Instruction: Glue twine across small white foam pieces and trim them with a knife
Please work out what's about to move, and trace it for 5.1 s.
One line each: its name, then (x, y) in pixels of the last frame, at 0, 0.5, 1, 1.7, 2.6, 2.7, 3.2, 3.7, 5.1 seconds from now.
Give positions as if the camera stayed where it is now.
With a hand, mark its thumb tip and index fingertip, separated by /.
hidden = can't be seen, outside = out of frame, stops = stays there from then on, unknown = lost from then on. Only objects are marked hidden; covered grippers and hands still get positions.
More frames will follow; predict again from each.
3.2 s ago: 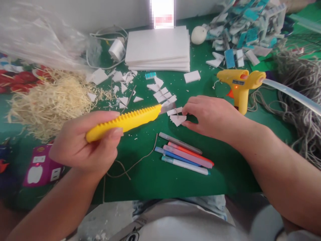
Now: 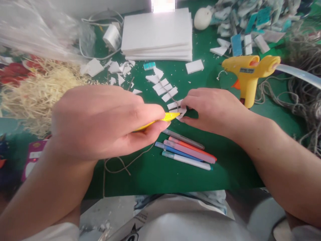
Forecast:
yellow utility knife: (156, 120) (153, 118) (149, 116) (145, 126) (139, 125) (139, 124) (139, 127) (139, 128) (138, 130)

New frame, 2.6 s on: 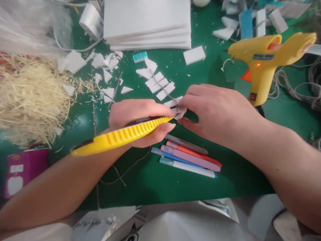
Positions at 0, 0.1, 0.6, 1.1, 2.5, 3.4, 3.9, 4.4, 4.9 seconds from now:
yellow utility knife: (126, 135) (127, 135) (127, 138) (128, 139) (127, 141) (126, 144) (122, 139) (126, 140) (131, 141)
left hand: (175, 120)/(174, 119) (175, 120)/(175, 119) (176, 122)/(176, 122) (177, 124)/(176, 121) (174, 129)/(176, 121) (176, 125)/(171, 119) (171, 122)/(173, 116) (176, 121)/(176, 119) (180, 121)/(182, 119)

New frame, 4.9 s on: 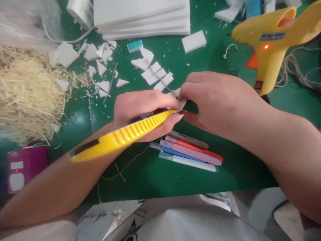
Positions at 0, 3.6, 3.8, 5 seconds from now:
right hand: (182, 109)/(179, 102) (183, 111)/(178, 104) (183, 111)/(178, 104) (184, 107)/(184, 109)

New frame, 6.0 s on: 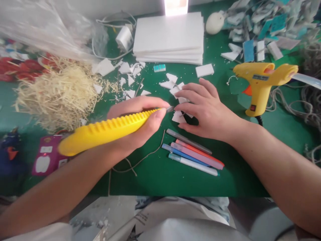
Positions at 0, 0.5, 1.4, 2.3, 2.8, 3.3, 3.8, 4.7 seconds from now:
yellow utility knife: (115, 129) (132, 128) (133, 130) (133, 131) (134, 133) (132, 134) (133, 133) (132, 130)
white foam pieces joined by twine: (177, 93) (180, 95) (182, 100) (182, 98) (182, 94) stops
left hand: (163, 107)/(167, 108) (170, 116)/(174, 118) (171, 118)/(177, 121) (172, 119)/(178, 123) (173, 118)/(177, 121) (172, 119)/(175, 122) stops
right hand: (180, 121)/(174, 114) (178, 122)/(175, 116) (178, 120)/(176, 115) (181, 117)/(175, 121) (180, 115)/(177, 119) stops

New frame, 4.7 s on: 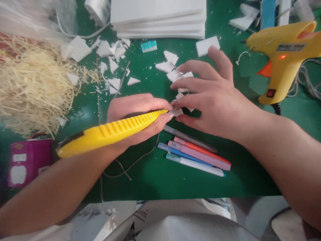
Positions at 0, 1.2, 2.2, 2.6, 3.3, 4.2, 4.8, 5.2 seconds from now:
yellow utility knife: (115, 131) (118, 136) (117, 134) (115, 133) (104, 136) (115, 139) (115, 142) (119, 144)
left hand: (170, 112)/(172, 115) (164, 111)/(169, 116) (170, 112)/(172, 117) (168, 111)/(171, 116) (162, 112)/(167, 114) (170, 116)/(173, 119) (169, 118)/(172, 119) (172, 118)/(173, 118)

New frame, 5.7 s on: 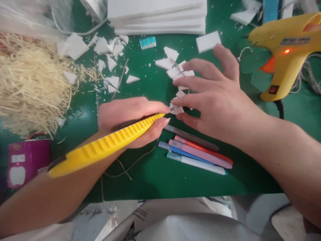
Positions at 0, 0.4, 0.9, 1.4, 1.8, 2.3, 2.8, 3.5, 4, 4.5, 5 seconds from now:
yellow utility knife: (110, 143) (112, 140) (117, 139) (117, 140) (118, 140) (118, 137) (119, 139) (119, 142) (110, 137) (118, 138) (116, 143)
left hand: (165, 113)/(169, 112) (166, 114)/(172, 112) (170, 116)/(174, 117) (170, 117)/(172, 114) (169, 116)/(171, 112) (166, 116)/(172, 115) (167, 118)/(175, 117) (168, 117)/(177, 119) (162, 114)/(172, 114) (167, 116)/(174, 116) (165, 115)/(171, 113)

